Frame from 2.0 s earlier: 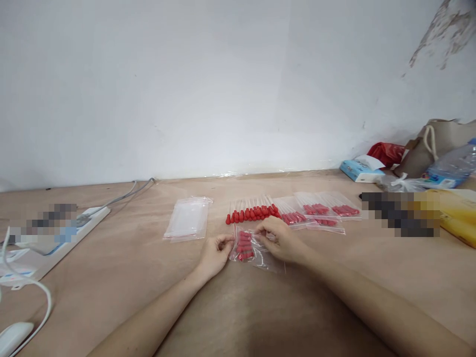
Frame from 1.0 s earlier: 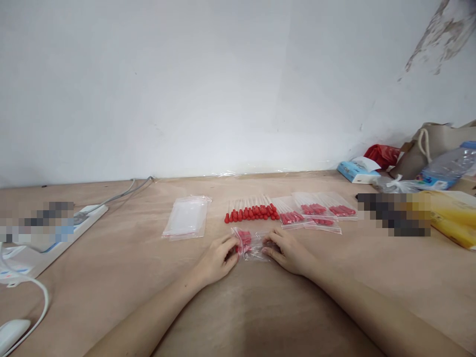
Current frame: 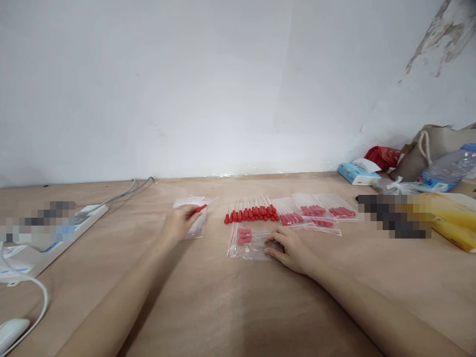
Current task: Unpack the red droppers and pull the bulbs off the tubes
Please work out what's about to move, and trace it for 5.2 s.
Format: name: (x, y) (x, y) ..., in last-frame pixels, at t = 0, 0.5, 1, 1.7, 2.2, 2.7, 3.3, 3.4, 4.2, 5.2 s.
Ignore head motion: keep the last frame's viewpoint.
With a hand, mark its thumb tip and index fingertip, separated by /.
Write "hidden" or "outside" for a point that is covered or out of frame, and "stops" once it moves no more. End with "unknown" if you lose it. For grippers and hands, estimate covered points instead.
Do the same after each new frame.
clear zip bag: (251, 243) (251, 243) (251, 244) (253, 251) (250, 249) (251, 248) (252, 249) (252, 249) (250, 249) (249, 252)
pair of red-bulb droppers: (199, 209) (222, 216) (222, 216) (222, 216) (222, 216) (222, 216) hidden hidden hidden hidden
pair of red-bulb droppers: (245, 239) (245, 239) (245, 239) (245, 244) (231, 239) (197, 219) (224, 214) (225, 214) (222, 216) hidden
red-bulb dropper: (245, 231) (245, 231) (245, 231) (245, 231) (245, 231) (245, 231) (245, 231) (245, 231) (243, 240) (228, 208)
left hand: (202, 212)/(203, 210) (224, 222)/(223, 216) (224, 224)/(223, 217) (242, 251)/(241, 245) (234, 248)/(236, 237) (198, 220)/(197, 216) (224, 216)/(230, 214) (227, 217)/(231, 215) (237, 246)/(240, 241) (231, 208)/(235, 205)
right hand: (268, 249)/(268, 245) (268, 250)/(269, 245) (268, 250)/(268, 246) (270, 255)/(263, 245) (269, 256)/(264, 245) (269, 255)/(264, 246) (269, 255)/(264, 247) (269, 255)/(264, 247) (268, 257)/(259, 238) (268, 260)/(258, 245)

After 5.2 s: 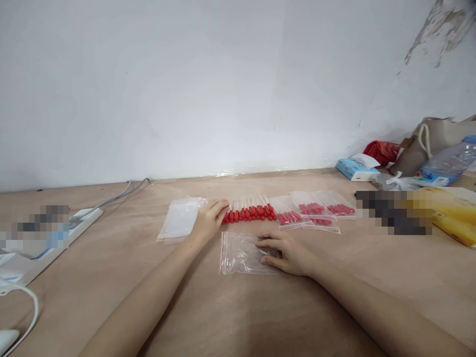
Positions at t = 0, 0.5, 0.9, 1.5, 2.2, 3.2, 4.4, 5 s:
clear zip bag: (245, 254) (246, 255) (246, 255) (245, 256) (248, 262) (187, 212) (181, 219) (181, 219)
clear zip bag: (287, 211) (287, 211) (287, 211) (287, 211) (286, 208) (303, 199) (243, 255) (237, 265)
red-bulb dropper: (222, 209) (225, 214) (220, 217) (215, 219) stops
red-bulb dropper: hidden hidden hidden hidden hidden (311, 190) (248, 242) hidden
bunch of red-bulb droppers: (289, 216) (289, 216) (289, 216) (289, 216) hidden (307, 202) (248, 257) (246, 262)
left hand: (227, 209)/(230, 206) (235, 217)/(235, 209) (225, 216)/(232, 210) (224, 273)/(236, 252) (227, 241)/(219, 242) (177, 218)/(166, 205) (243, 261)/(250, 241) (260, 252)/(262, 251)
right hand: (265, 261)/(255, 246) (265, 261)/(255, 246) (265, 261)/(255, 246) (267, 270)/(255, 242) (288, 229)/(281, 223) (315, 197)/(318, 194) (255, 253)/(255, 239) (250, 261)/(258, 240)

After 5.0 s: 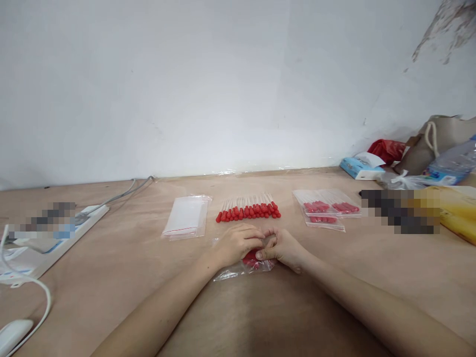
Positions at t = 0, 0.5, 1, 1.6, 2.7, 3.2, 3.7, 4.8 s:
clear zip bag: (242, 261) (239, 260) (240, 261) (237, 253) (245, 250) (248, 252) stops
red-bulb dropper: hidden hidden hidden (250, 239) (249, 238) (252, 241) (254, 242) (282, 209)
left hand: (264, 249)/(266, 247) (252, 239)/(255, 245) (257, 244)/(259, 243) (248, 236)/(249, 239) (240, 260)/(245, 238) (244, 265)/(249, 237) (244, 266)/(249, 238) (242, 264)/(247, 240)
right hand: (254, 257)/(262, 237) (267, 252)/(258, 253) (265, 246)/(259, 247) (267, 253)/(263, 255) (265, 241)/(264, 242) (255, 244)/(258, 241) (260, 242)/(258, 242) (287, 214)/(280, 212)

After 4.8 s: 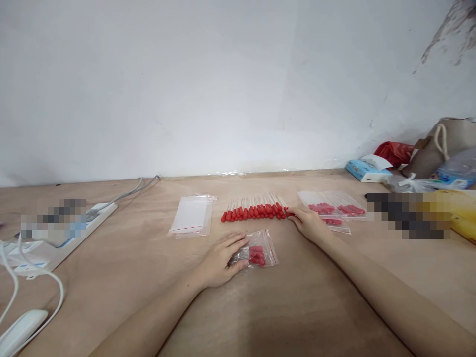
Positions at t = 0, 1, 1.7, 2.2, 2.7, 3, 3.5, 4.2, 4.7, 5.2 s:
clear zip bag: (254, 251) (252, 252) (252, 252) (253, 251) (255, 252) (255, 252) (256, 252) (255, 253) (255, 254) (241, 255)
bunch of red-bulb droppers: (257, 256) (257, 255) (263, 251) (264, 249) (265, 247) (269, 246) (271, 246) (278, 246) (287, 248) (307, 216)
right hand: (291, 215)/(284, 213) (264, 256)/(260, 249) (268, 262)/(266, 252) (268, 257)/(270, 254) (269, 254)/(268, 250) (270, 254)/(270, 247) (271, 247)/(270, 245) (277, 262)/(273, 247) (287, 262)/(282, 245) (307, 222)/(303, 217)

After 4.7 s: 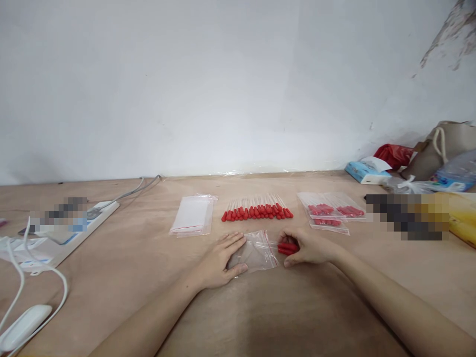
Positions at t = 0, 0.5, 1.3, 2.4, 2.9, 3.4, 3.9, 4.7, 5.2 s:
clear zip bag: (254, 253) (241, 254) (235, 252) (236, 260) (198, 208) (197, 213) (195, 212) (191, 215) (191, 215)
clear zip bag: (320, 204) (320, 204) (320, 204) (320, 204) (320, 204) (320, 204) (316, 203) (297, 213) (244, 259)
bunch of red-bulb droppers: (286, 248) (307, 217) (294, 207) (291, 208) (289, 211) stops
left hand: (247, 268)/(249, 238) (233, 269)/(236, 241) (257, 272)/(267, 251) (231, 244)/(226, 241) (188, 205)/(185, 204) (189, 209)/(191, 204) (207, 223)/(205, 211) (222, 219)/(226, 207) (255, 241)/(265, 232)
right hand: (287, 261)/(281, 245) (306, 222)/(302, 217) (289, 208)/(288, 202) (293, 207)/(289, 206) (290, 214)/(285, 211) (300, 206)/(296, 203) (325, 220)/(319, 212) (315, 192)/(322, 197) (265, 239)/(270, 241)

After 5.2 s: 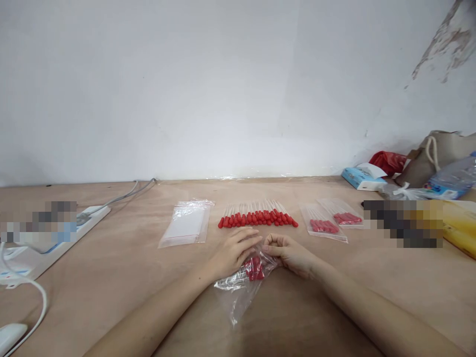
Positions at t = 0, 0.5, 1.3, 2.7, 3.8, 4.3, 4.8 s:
clear zip bag: (245, 280) (246, 279) (242, 282) (255, 255) stops
pair of red-bulb droppers: hidden hidden hidden (263, 246) (322, 198) (299, 214) (295, 219)
left hand: (253, 249)/(264, 240) (255, 247)/(261, 253) (251, 251)/(254, 259) (247, 267)/(248, 237) (247, 269)/(251, 241) stops
right hand: (263, 247)/(268, 249) (262, 249)/(263, 248) (264, 260)/(264, 264) (261, 254)/(260, 250) (326, 200)/(323, 196) (302, 219)/(295, 216) (294, 222)/(293, 220)

